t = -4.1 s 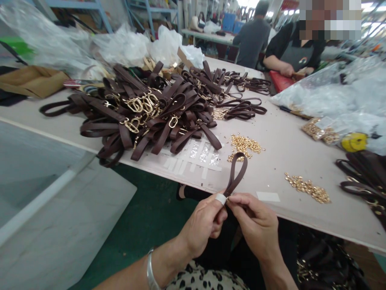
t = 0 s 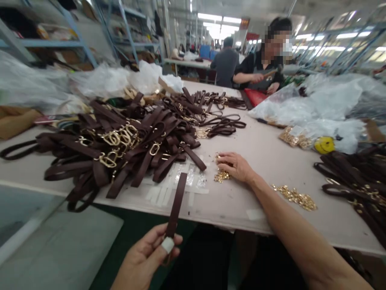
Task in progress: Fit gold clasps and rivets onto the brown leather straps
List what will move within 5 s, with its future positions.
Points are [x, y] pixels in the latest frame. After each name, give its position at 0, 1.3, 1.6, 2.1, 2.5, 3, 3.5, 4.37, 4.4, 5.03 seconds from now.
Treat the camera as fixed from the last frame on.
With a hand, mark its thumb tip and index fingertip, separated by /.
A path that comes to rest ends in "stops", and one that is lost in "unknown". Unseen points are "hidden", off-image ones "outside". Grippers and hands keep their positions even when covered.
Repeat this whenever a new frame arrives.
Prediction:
brown leather strap with gold clasp: hidden [177, 246] [181, 238] [204, 214] [210, 214] [213, 212] [241, 224] [226, 207] [226, 206] [228, 213]
small gold rivet: hidden hidden hidden [223, 230] [209, 238] [209, 235] [214, 230] [223, 222] [224, 223] hidden
right hand: [219, 168]/[215, 165] [246, 208]/[242, 204] [240, 212]/[234, 204] [226, 230]/[227, 224] [210, 237]/[210, 235] [208, 240]/[209, 239] [231, 249]/[237, 251] [272, 198]/[267, 196] [272, 198]/[267, 196] [254, 219]/[255, 216]

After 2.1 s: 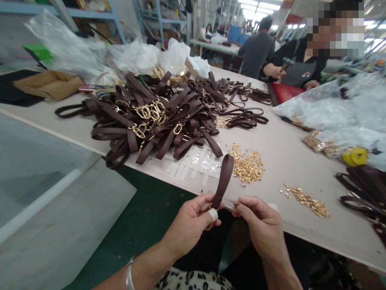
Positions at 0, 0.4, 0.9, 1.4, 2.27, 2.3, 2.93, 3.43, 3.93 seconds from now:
brown leather strap with gold clasp: [221, 187] [225, 189] [228, 188] [254, 203] [241, 186] [242, 186] [244, 191] [252, 202] [252, 205]
small gold rivet: [235, 205] [222, 208] [222, 205] [227, 203] [237, 198] [237, 199] hidden hidden hidden
small gold rivet cap: hidden hidden hidden hidden hidden hidden [260, 201] [239, 213] [239, 215]
left hand: [222, 213]/[226, 199] [222, 214]/[230, 201] [216, 210]/[230, 202] [232, 223]/[250, 208] [234, 195]/[240, 195] [234, 197]/[240, 195] [232, 209]/[236, 202] [235, 215]/[232, 198] [230, 217]/[237, 201]
right hand: [238, 205]/[239, 201] [223, 207]/[222, 206] [221, 209]/[221, 209] [243, 220]/[247, 224] [285, 191]/[279, 188] [285, 191]/[279, 189] [265, 203]/[266, 201] [242, 222]/[244, 221] [243, 223]/[240, 220]

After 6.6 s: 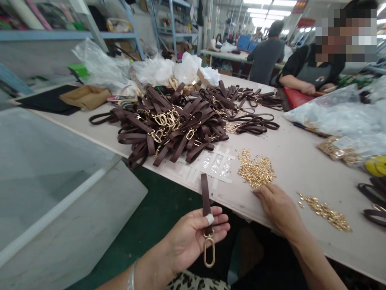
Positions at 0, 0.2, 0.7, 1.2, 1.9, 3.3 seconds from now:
brown leather strap with gold clasp: [207, 209] [205, 203] [229, 193] [235, 199] [250, 202] [247, 193]
small gold rivet: hidden [257, 191] [236, 217] [230, 218] hidden hidden
left hand: [213, 214]/[218, 207] [204, 204]/[214, 201] [229, 216]/[236, 203] [228, 221]/[237, 221] [232, 224]/[246, 215] [242, 215]/[241, 209]
right hand: [257, 193]/[256, 195] [261, 195]/[257, 194] [238, 220]/[238, 217] [232, 219]/[231, 217] [236, 220]/[243, 222] [253, 215]/[255, 213]

